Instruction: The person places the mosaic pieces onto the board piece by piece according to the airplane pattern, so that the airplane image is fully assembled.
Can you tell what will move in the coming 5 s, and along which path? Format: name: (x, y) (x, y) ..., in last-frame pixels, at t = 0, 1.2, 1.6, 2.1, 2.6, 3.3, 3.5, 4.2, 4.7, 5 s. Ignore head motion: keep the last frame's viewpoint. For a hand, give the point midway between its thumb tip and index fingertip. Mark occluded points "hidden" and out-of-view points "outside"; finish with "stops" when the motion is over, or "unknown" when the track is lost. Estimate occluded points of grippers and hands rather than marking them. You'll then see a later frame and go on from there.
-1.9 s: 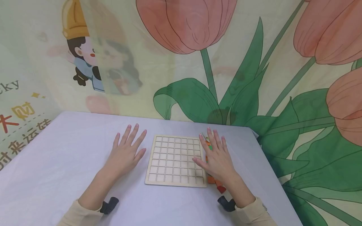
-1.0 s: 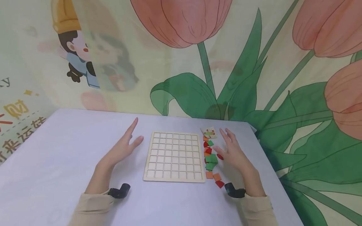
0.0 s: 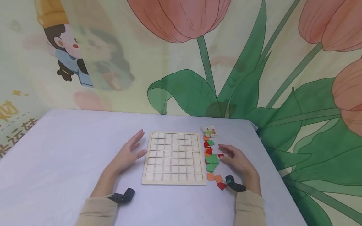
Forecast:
red quarter-circle mosaic piece: (221, 156) (221, 155) (221, 154) (224, 152) (225, 146) (210, 141) (207, 142) (202, 144) (202, 144) (198, 146)
left hand: (144, 141) (150, 149) (150, 149) (149, 148) (150, 151) stops
right hand: (219, 152) (218, 156) (218, 156) (220, 154) (218, 147) (204, 143) (201, 142) (199, 145) (198, 144) (196, 145)

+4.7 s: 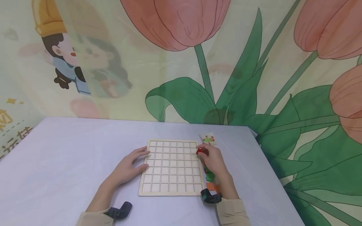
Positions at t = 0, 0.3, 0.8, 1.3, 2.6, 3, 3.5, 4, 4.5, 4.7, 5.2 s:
red quarter-circle mosaic piece: (201, 151) (197, 153) (194, 156) stops
right hand: (197, 151) (194, 153) (194, 154) (193, 156) (193, 157) (193, 157) (193, 157) (192, 157) (193, 157) (194, 155) (207, 152)

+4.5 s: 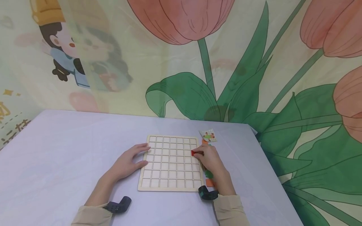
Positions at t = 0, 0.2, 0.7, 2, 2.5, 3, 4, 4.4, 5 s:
red quarter-circle mosaic piece: hidden hidden (208, 156) (218, 154) (218, 154) (217, 154) hidden hidden hidden
right hand: (193, 153) (194, 152) (207, 148) (215, 154) (215, 155) (205, 156) stops

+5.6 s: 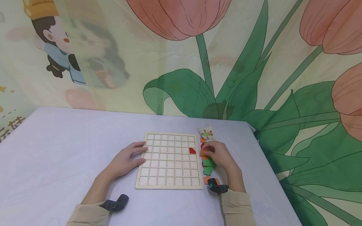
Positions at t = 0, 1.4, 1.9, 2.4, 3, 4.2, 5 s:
orange square mosaic piece: (203, 153) (194, 156) stops
right hand: (202, 153) (194, 156) (193, 157) stops

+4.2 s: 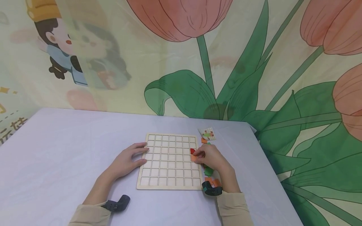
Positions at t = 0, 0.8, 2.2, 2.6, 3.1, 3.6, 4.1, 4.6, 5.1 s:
right hand: (193, 160) (194, 159) (194, 159) (194, 160) (199, 155) (211, 150) (213, 153) stops

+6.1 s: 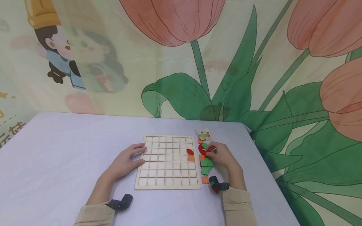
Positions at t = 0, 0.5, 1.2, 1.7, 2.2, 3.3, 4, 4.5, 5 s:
red quarter-circle mosaic piece: (209, 151) (200, 152) (194, 162) (192, 163) (192, 163) (196, 151) (195, 156) (193, 161) (192, 163)
right hand: (205, 153) (197, 154) (193, 164) (193, 163) (192, 163) (194, 152) (194, 157) (193, 161) (193, 163)

